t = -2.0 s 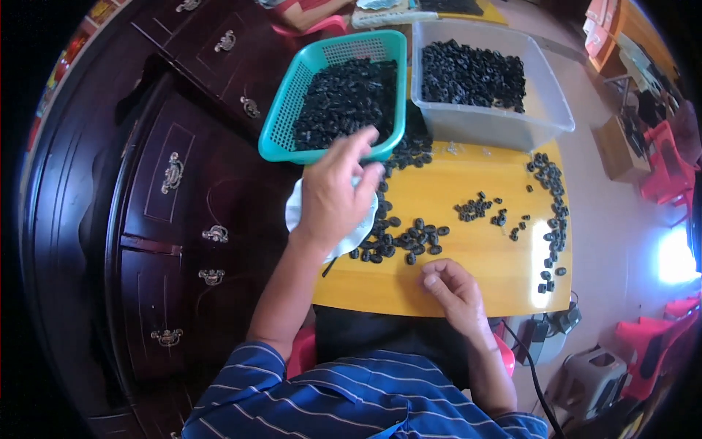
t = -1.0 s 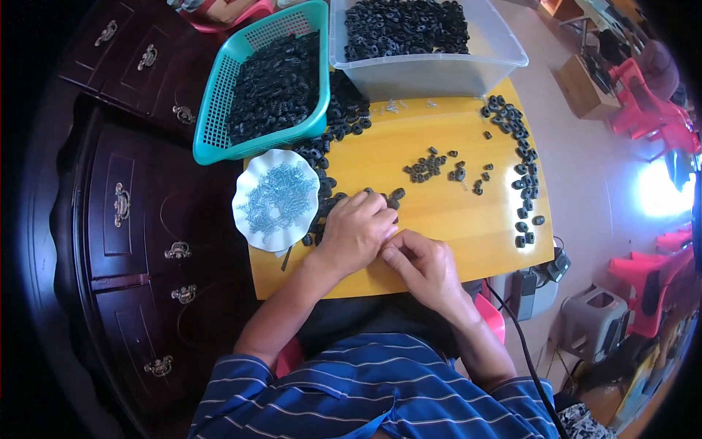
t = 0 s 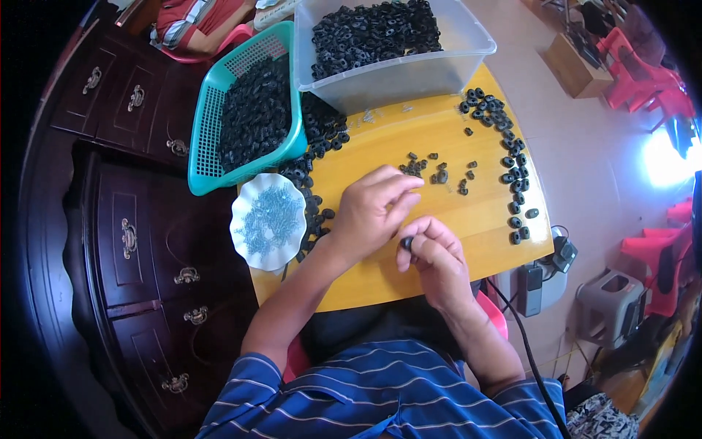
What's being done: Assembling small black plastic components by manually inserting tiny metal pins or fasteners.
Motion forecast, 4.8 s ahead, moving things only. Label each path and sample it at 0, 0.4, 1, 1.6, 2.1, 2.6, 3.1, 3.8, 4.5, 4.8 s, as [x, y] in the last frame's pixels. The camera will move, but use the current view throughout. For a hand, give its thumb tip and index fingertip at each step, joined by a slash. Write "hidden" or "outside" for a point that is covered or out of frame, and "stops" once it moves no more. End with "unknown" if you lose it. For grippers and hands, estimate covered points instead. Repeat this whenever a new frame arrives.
black oval plastic shell: [407, 243] [388, 283] [375, 281] [392, 304] [385, 329] [382, 336] [383, 339] [382, 336] [384, 342] [382, 343]
tiny metal spring: hidden hidden hidden [366, 303] [376, 329] [374, 332] [374, 332] [372, 327] hidden hidden
left hand: [415, 199]/[420, 186] [441, 194]/[448, 188] [387, 233]/[385, 223] [361, 307]/[360, 302] [370, 332]/[373, 328] [370, 332]/[372, 327] [367, 330]/[372, 327] [365, 327]/[369, 325] unknown
right hand: [416, 240]/[401, 236] [393, 279]/[377, 277] [382, 273]/[367, 274] [398, 297]/[388, 289] [392, 321]/[382, 318] [388, 329]/[380, 325] [390, 333]/[381, 327] [388, 329]/[379, 325] [392, 335]/[381, 329] [391, 335]/[379, 330]

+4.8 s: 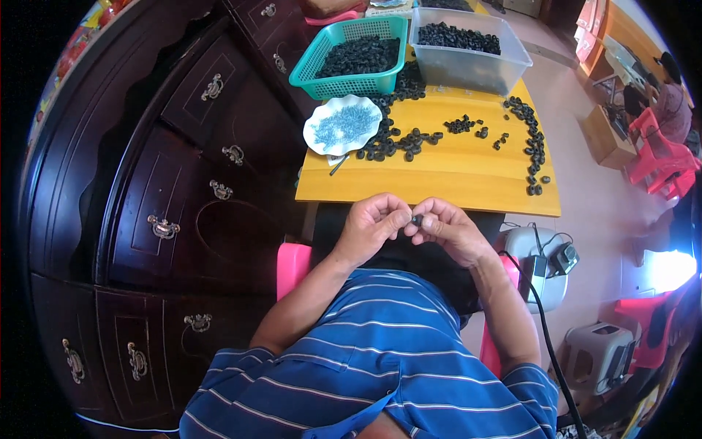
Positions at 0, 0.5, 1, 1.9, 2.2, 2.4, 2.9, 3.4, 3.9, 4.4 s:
black oval plastic shell: [418, 219] [421, 215] [424, 209] [422, 207] [417, 213] [416, 214] [414, 219] [415, 214] [401, 210] [405, 214]
right hand: [427, 217]/[414, 217] [422, 217]/[412, 215] [427, 212]/[422, 203] [433, 207]/[426, 202] [426, 212]/[420, 208] [425, 213]/[419, 209] [420, 218]/[417, 215] [425, 214]/[418, 212] [495, 158]/[497, 151] [500, 150]/[504, 146]

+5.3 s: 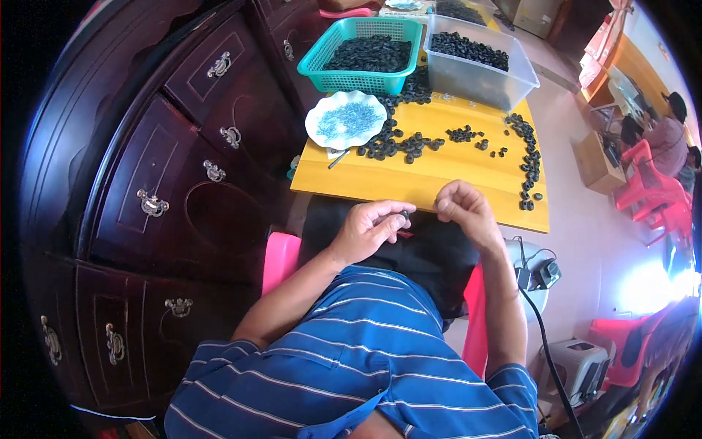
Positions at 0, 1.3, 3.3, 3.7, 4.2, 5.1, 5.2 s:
black oval plastic shell: [405, 215] [413, 222] hidden hidden [416, 179] [453, 183] [452, 184]
small black plastic insert: hidden hidden hidden hidden [424, 152] [458, 147] [455, 144]
left hand: [402, 219]/[410, 210] [408, 224]/[411, 218] [404, 223]/[403, 220] [409, 201]/[405, 201] [411, 181]/[416, 176] [447, 187]/[451, 170] [443, 175]/[447, 157]

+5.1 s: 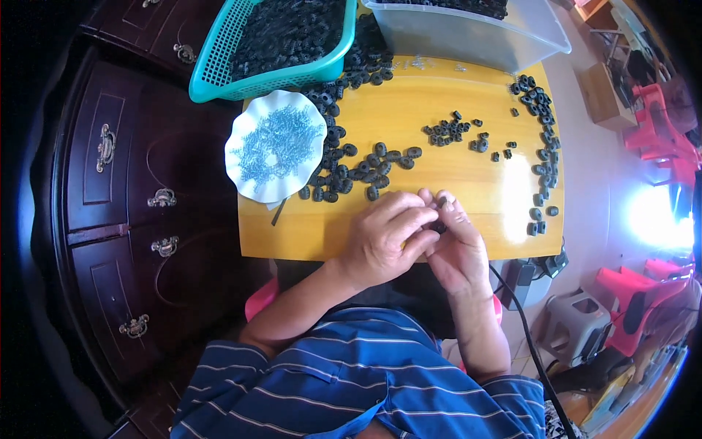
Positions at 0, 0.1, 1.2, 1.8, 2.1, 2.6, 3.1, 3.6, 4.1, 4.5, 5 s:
black oval plastic shell: [438, 227] [435, 230] [433, 236] [425, 210] [431, 213] [433, 212] [422, 222] [415, 230] [411, 228] [420, 219] [423, 219]
small black plastic insert: [441, 202] [436, 203] hidden hidden hidden hidden hidden hidden hidden [417, 209] hidden
left hand: [429, 234]/[432, 215] [421, 222]/[425, 200] [427, 238]/[434, 222] [419, 214]/[425, 202] [424, 220]/[436, 200] [414, 214]/[417, 201] [406, 219]/[412, 211] [403, 227]/[400, 227] [403, 224]/[399, 223] [413, 229]/[420, 192] [421, 227]/[429, 199]
right hand: [452, 205]/[441, 196] [448, 208]/[439, 199] [467, 198]/[417, 189] [444, 213]/[429, 197] [441, 214]/[429, 204] [442, 215]/[435, 207] [432, 223]/[422, 217] [419, 230]/[414, 228] [415, 227]/[411, 225] [431, 220]/[414, 215] [437, 215]/[429, 217]

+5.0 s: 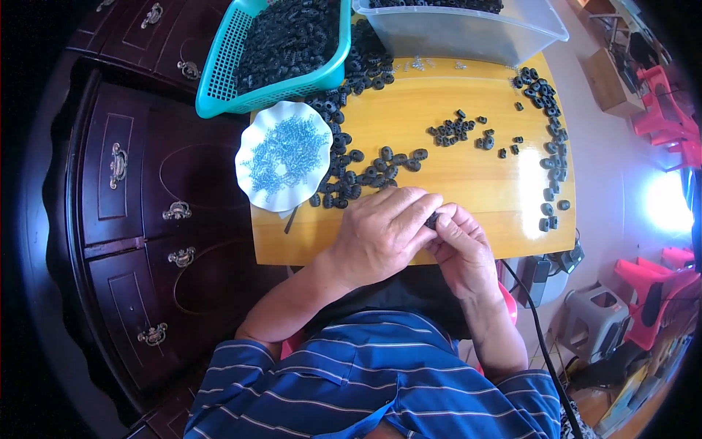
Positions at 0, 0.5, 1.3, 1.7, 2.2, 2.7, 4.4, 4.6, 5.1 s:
left hand: [431, 228]/[437, 200] [434, 222]/[442, 198] [399, 183]/[397, 151] [264, 79]/[256, 47] [318, 396]/[333, 392] [205, 406]/[221, 415] [169, 384]/[173, 381] [173, 377]/[175, 369] [290, 232]/[292, 231]
right hand: [446, 215]/[437, 218] [452, 213]/[443, 215] [449, 215]/[428, 215] [444, 220]/[428, 218] [457, 218]/[447, 210] [458, 209]/[452, 203] [465, 201]/[460, 199] [452, 194]/[448, 193] [473, 208]/[471, 204]

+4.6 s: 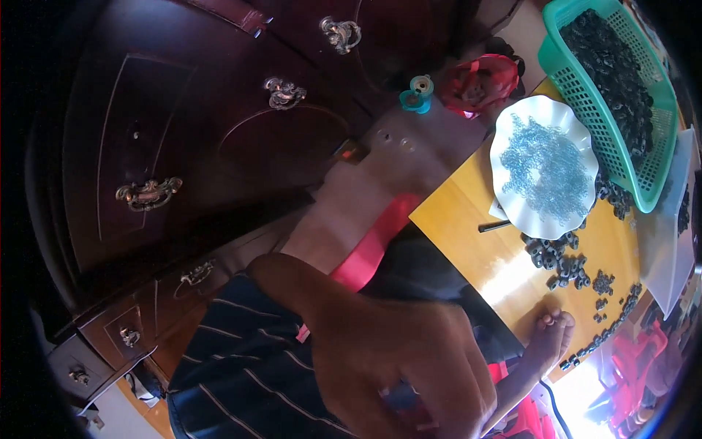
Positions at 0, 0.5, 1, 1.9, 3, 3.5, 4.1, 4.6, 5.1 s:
left hand: outside [389, 148]/[391, 148] [385, 137]/[385, 135] [371, 149]/[368, 152] [363, 165]/[372, 154] [371, 174]/[374, 168] [368, 154]/[366, 150] [384, 158]/[381, 156] [388, 144]/[389, 141]
right hand: [565, 317]/[563, 312] [560, 333]/[559, 328] [558, 340]/[556, 334] [559, 335]/[556, 330] [559, 339]/[555, 333] stops

